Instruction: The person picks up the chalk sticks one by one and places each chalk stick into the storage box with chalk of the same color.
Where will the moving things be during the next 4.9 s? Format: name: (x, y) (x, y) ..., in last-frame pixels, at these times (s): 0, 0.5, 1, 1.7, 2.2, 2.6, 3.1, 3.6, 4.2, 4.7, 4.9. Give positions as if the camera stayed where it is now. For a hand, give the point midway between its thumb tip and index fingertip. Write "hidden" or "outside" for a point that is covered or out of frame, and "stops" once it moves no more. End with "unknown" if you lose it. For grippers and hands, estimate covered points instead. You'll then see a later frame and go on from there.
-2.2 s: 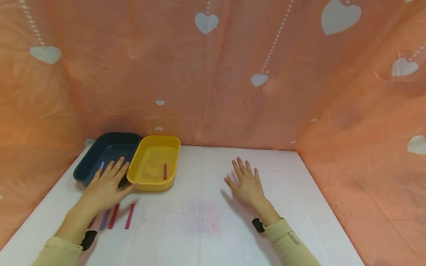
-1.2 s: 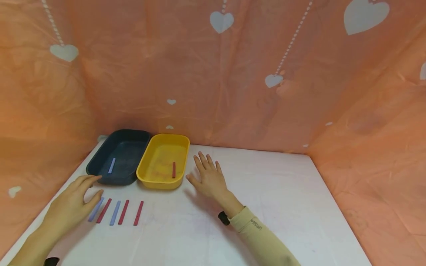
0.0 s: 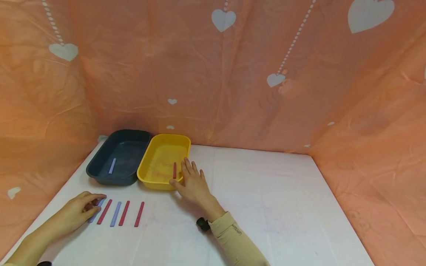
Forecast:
blue chalk stick: (97, 210) (97, 209) (99, 206) (112, 181) (122, 164) (127, 162) (129, 166) stops
left hand: (101, 204) (100, 203) (102, 199) (112, 174) (122, 158) (126, 156) (128, 161) (128, 163) (129, 162) (129, 157) (129, 158)

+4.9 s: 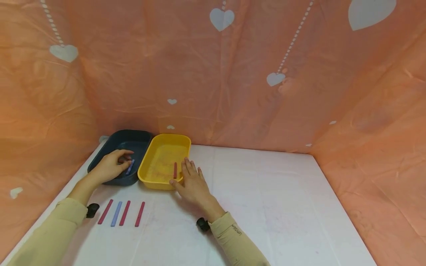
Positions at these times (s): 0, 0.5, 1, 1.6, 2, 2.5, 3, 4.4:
red chalk stick: (105, 211) (105, 211) (105, 211) (105, 211) (105, 211) (105, 213) (105, 213) (136, 173)
left hand: (130, 158) (128, 165) (117, 178) (113, 196) (113, 201) (111, 204) (111, 204) (136, 164)

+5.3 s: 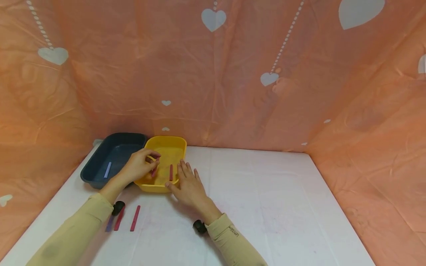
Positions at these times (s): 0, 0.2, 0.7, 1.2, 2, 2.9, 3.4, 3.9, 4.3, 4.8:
red chalk stick: (156, 168) (158, 168) (162, 171) stops
left hand: (156, 160) (159, 161) (163, 163) (165, 166) (164, 163) (144, 167) (122, 178) (115, 197) (113, 208) (115, 209)

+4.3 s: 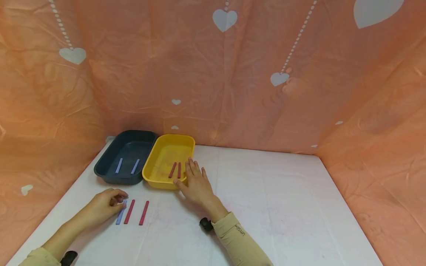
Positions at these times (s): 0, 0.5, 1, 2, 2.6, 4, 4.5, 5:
blue chalk stick: (121, 213) (122, 213) (122, 213) (125, 199) (125, 178) (128, 164) (129, 166) (129, 167)
left hand: (124, 202) (126, 203) (126, 203) (125, 189) (123, 169) (127, 156) (129, 159) (129, 160)

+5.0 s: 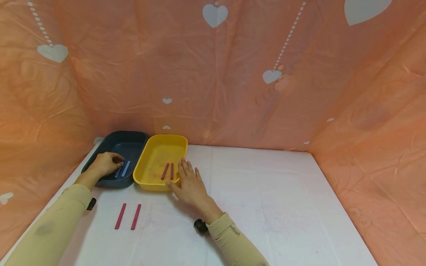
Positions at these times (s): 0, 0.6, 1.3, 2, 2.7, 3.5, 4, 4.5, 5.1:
red chalk stick: (120, 216) (120, 216) (120, 216) (120, 216) (120, 216) (120, 217) (121, 216) (126, 207) (138, 190)
left hand: (119, 162) (119, 159) (126, 161) (124, 185) (123, 206) (124, 210) (124, 207) (128, 199) (139, 183)

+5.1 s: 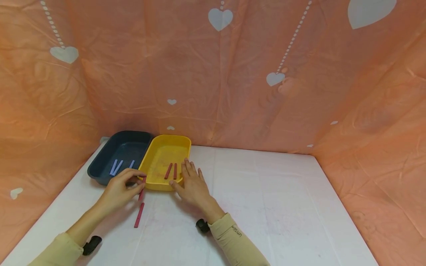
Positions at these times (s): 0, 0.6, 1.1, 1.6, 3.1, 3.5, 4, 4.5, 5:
red chalk stick: (142, 188) (150, 175) (158, 169) (163, 168) stops
left hand: (143, 181) (149, 168) (157, 162) (164, 160) (166, 163) (167, 161) (165, 163) (159, 172) (149, 187)

